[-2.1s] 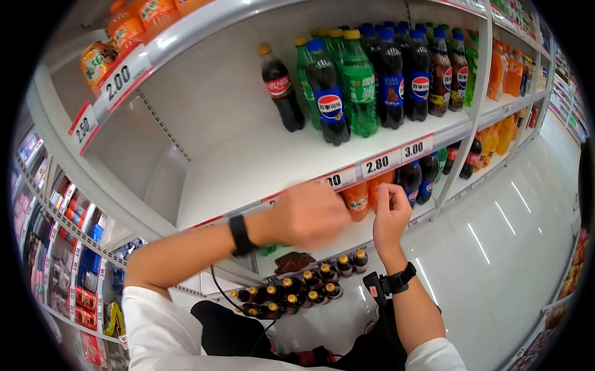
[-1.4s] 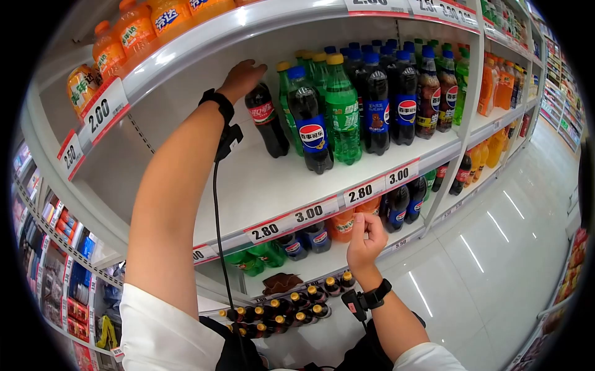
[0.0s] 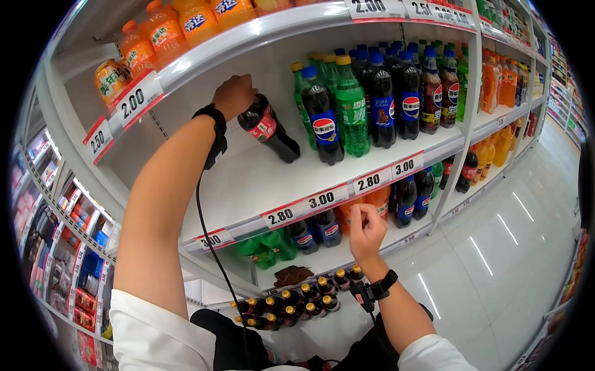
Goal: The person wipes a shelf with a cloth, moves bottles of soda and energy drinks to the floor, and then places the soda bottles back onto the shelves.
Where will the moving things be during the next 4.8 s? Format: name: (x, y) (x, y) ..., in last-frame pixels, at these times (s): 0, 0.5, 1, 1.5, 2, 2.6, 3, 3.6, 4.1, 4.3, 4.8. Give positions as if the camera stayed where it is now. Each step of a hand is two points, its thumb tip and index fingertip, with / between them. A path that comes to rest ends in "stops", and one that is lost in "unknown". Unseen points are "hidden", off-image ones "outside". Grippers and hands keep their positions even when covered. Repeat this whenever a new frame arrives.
pair of red-label cola bottles: (267, 128) (254, 144) (231, 175) (297, 325) hidden hidden hidden hidden hidden hidden (352, 293)
left hand: (255, 89)/(245, 88) (258, 114)/(254, 103) (213, 146)/(212, 122) (289, 317)/(300, 306) unknown
right hand: (354, 205)/(353, 206) (337, 217)/(338, 218) (346, 215)/(347, 218) (400, 203)/(395, 210) unknown

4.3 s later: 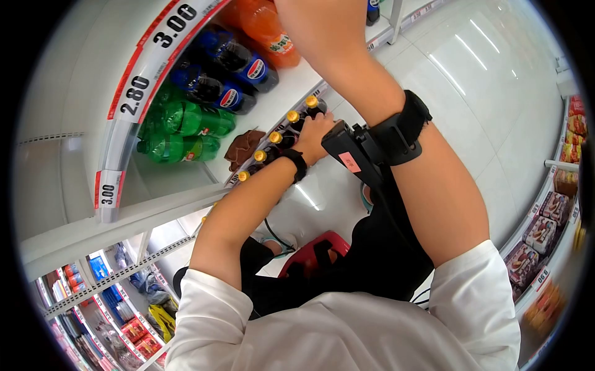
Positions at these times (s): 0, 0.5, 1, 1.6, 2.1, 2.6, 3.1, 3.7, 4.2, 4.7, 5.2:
green Sprite bottle: outside outside outside outside hidden hidden (167, 173) (328, 107) (321, 100) (318, 99) (315, 100)
blue-label Pepsi bottle: hidden hidden hidden hidden hidden hidden (281, 281) (353, 124) (337, 113) (331, 112) (324, 116)
left hand: (337, 134)/(336, 126) (265, 189)/(262, 180) (200, 218)/(191, 212) (178, 221)/(171, 216) (180, 227)/(175, 223) (183, 245)/(178, 241) (188, 253)/(181, 250) (169, 243)/(165, 240) (180, 212)/(177, 210) (184, 212)/(181, 210) (186, 213)/(183, 210)

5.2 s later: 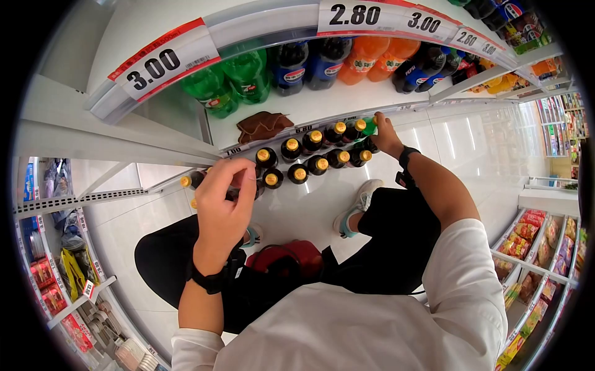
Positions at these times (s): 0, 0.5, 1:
left hand: (250, 170)/(250, 164) (257, 170)/(255, 165) (283, 177)/(281, 172)

